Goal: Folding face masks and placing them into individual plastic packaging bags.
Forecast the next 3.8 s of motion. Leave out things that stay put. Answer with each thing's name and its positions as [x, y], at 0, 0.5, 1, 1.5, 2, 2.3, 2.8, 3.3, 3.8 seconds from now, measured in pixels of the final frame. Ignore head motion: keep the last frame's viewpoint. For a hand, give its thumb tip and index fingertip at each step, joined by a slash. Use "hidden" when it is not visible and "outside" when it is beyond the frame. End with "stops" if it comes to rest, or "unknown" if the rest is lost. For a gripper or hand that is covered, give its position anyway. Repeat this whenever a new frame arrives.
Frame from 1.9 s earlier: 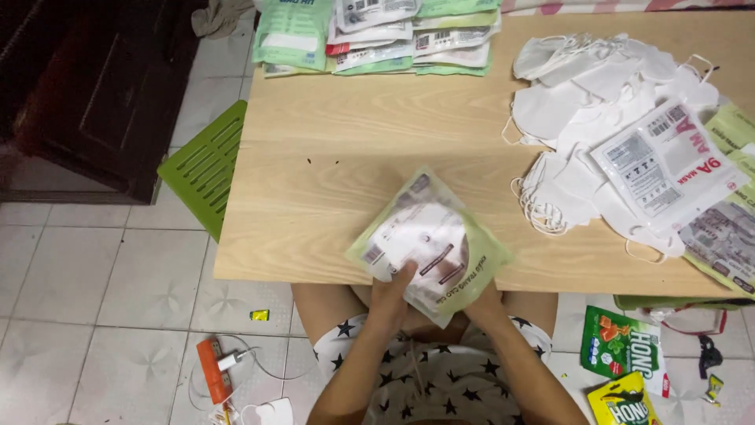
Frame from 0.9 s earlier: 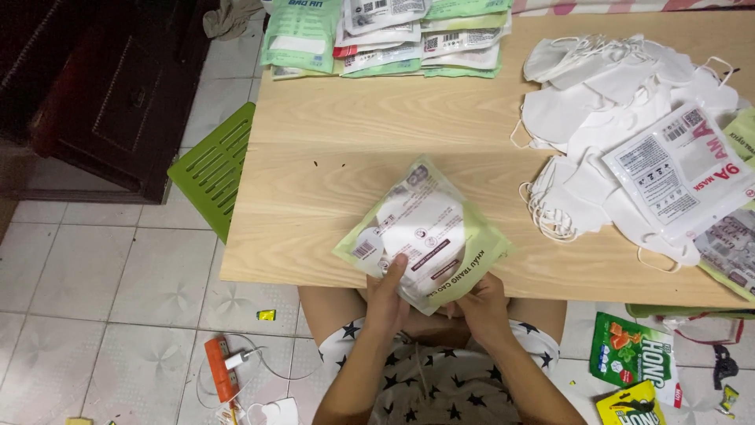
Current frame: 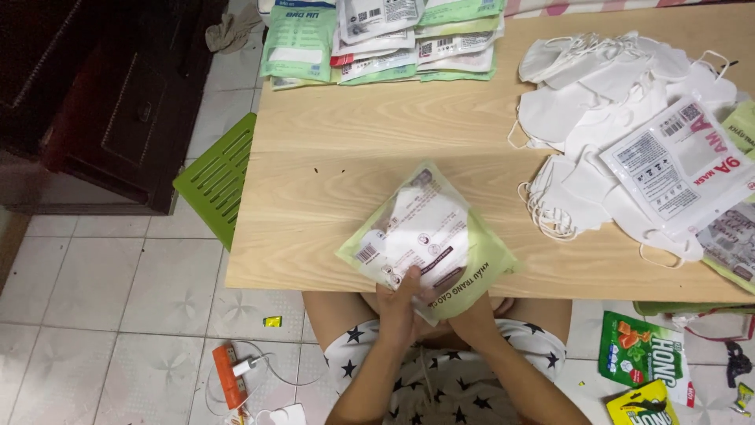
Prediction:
filled yellow-green mask bag: [426, 244] [425, 245] [420, 250] [437, 315] [457, 338] [462, 340] [460, 325] [451, 320] [452, 313]
left hand: [418, 269]/[405, 260] [424, 272]/[406, 257] [419, 290]/[407, 259] [340, 273]/[356, 268] [425, 332]/[423, 324] [431, 331]/[429, 329] [419, 325]/[425, 310] [416, 316]/[421, 308] [426, 341]/[430, 320]
right hand: [443, 296]/[438, 292] [444, 289]/[436, 283] [458, 282]/[453, 272] [478, 326]/[475, 324] [469, 345]/[466, 337] [475, 351]/[478, 346] [499, 334]/[503, 334] [480, 322]/[473, 319] [495, 299]/[484, 292]

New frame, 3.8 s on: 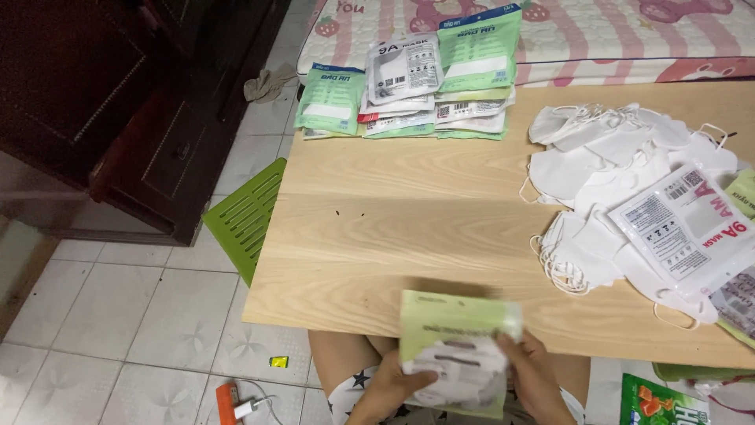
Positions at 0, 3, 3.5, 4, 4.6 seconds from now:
filled yellow-green mask bag: [458, 352] [403, 68] stops
left hand: [431, 380]/[436, 359] [450, 389]/[455, 369] [452, 387]/[455, 366] [448, 388]/[450, 364] [438, 375]/[442, 355]

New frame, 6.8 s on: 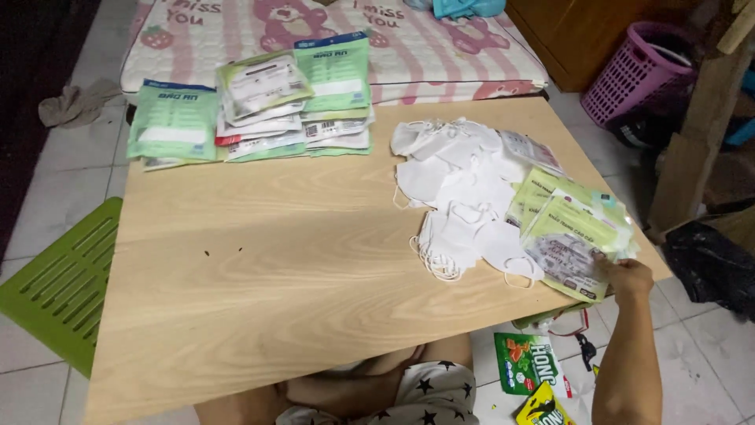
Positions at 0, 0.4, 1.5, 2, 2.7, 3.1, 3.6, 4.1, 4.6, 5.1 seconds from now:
empty yellow-green mask bag: [573, 247] [603, 250] [263, 334] stops
small stack of folded white masks: hidden hidden hidden [419, 194] [365, 324] [362, 365] [332, 336] [316, 311] [305, 318] [317, 328]
folded white face mask: [511, 253] [511, 253] [511, 253] [511, 253] [511, 253] [511, 253] [511, 253] [500, 265] [354, 333] hidden
right hand: [598, 254]/[615, 268] [640, 250]/[636, 251] [391, 309]/[379, 311] [426, 214]/[418, 197] [377, 343]/[390, 343] [375, 362]/[387, 323] [484, 275]/[488, 281] [508, 269]/[522, 265] [357, 318]/[375, 318] [320, 321]/[333, 307]

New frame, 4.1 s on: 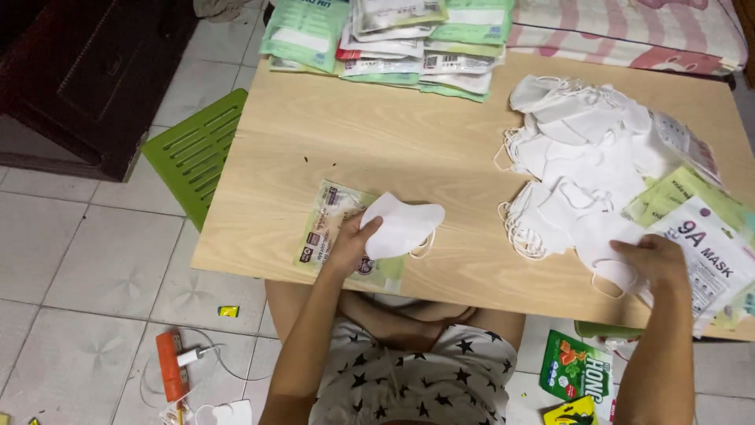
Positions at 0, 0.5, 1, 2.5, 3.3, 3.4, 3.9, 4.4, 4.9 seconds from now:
small stack of folded white masks: [401, 226] [390, 228] [399, 240] [402, 235] [393, 243] [393, 243] [398, 241] stops
folded white face mask: [608, 244] [440, 246] hidden hidden hidden hidden hidden hidden hidden
bunch of white face masks: hidden hidden hidden [649, 172] [621, 167] [622, 163] [660, 154] [586, 193] [555, 201]
left hand: [377, 222]/[382, 213] [381, 217]/[390, 217] [388, 230]/[393, 230] [389, 231]/[391, 225] [378, 236]/[379, 227] [378, 236]/[380, 228] [382, 234]/[380, 231] [391, 229]/[389, 231] [381, 232]/[377, 230]
right hand: [616, 250]/[635, 253] [441, 238]/[459, 244] [403, 234]/[418, 227] [422, 233]/[427, 233] [601, 164]/[627, 156] [608, 158]/[626, 155] [683, 167]/[693, 165] [537, 201]/[560, 175] [559, 159]/[576, 133]

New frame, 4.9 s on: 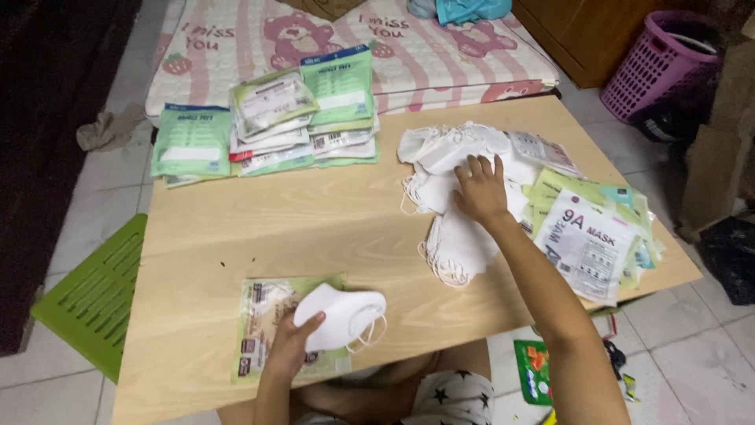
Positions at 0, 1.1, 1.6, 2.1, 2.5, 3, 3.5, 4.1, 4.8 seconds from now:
bunch of white face masks: [458, 150] [476, 96] [469, 196] stops
folded white face mask: hidden hidden hidden [490, 243] [497, 236] [441, 267] [375, 321] hidden hidden
left hand: [319, 317]/[317, 314] [324, 328]/[330, 322] [325, 313]/[327, 312] [320, 316]/[324, 313] [318, 311]/[320, 314] [319, 317]/[324, 320] [321, 316]/[326, 315] [323, 317]/[326, 312] [323, 317]/[332, 318]
right hand: [456, 195]/[460, 170] [492, 99]/[497, 94] [490, 200]/[501, 189] [497, 248]/[529, 232] [478, 255]/[485, 258] [446, 268]/[456, 243] [393, 309]/[397, 307] [346, 309]/[348, 298] [371, 325]/[371, 313]

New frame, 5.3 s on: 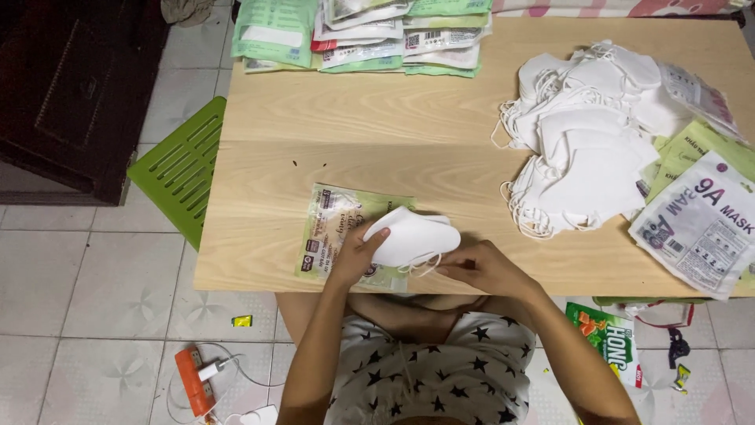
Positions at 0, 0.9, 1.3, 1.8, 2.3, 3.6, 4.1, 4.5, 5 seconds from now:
small stack of folded white masks: [410, 237] [404, 242] [407, 241] [407, 236] [400, 234] [389, 240] [392, 250] stops
left hand: [386, 231]/[393, 234] [392, 233]/[402, 221] [397, 235]/[406, 222] [393, 227]/[398, 229] [386, 230]/[382, 229] [378, 231]/[382, 239] [385, 244]/[385, 252] [387, 245]/[386, 248] [391, 244]/[393, 244]
right hand: [444, 272]/[444, 274] [408, 234]/[409, 211] [411, 233]/[416, 215] [418, 232]/[424, 218] [435, 221]/[441, 220] [414, 236]/[417, 229] [398, 245]/[402, 232] [417, 245]/[423, 234] [398, 246]/[412, 239]

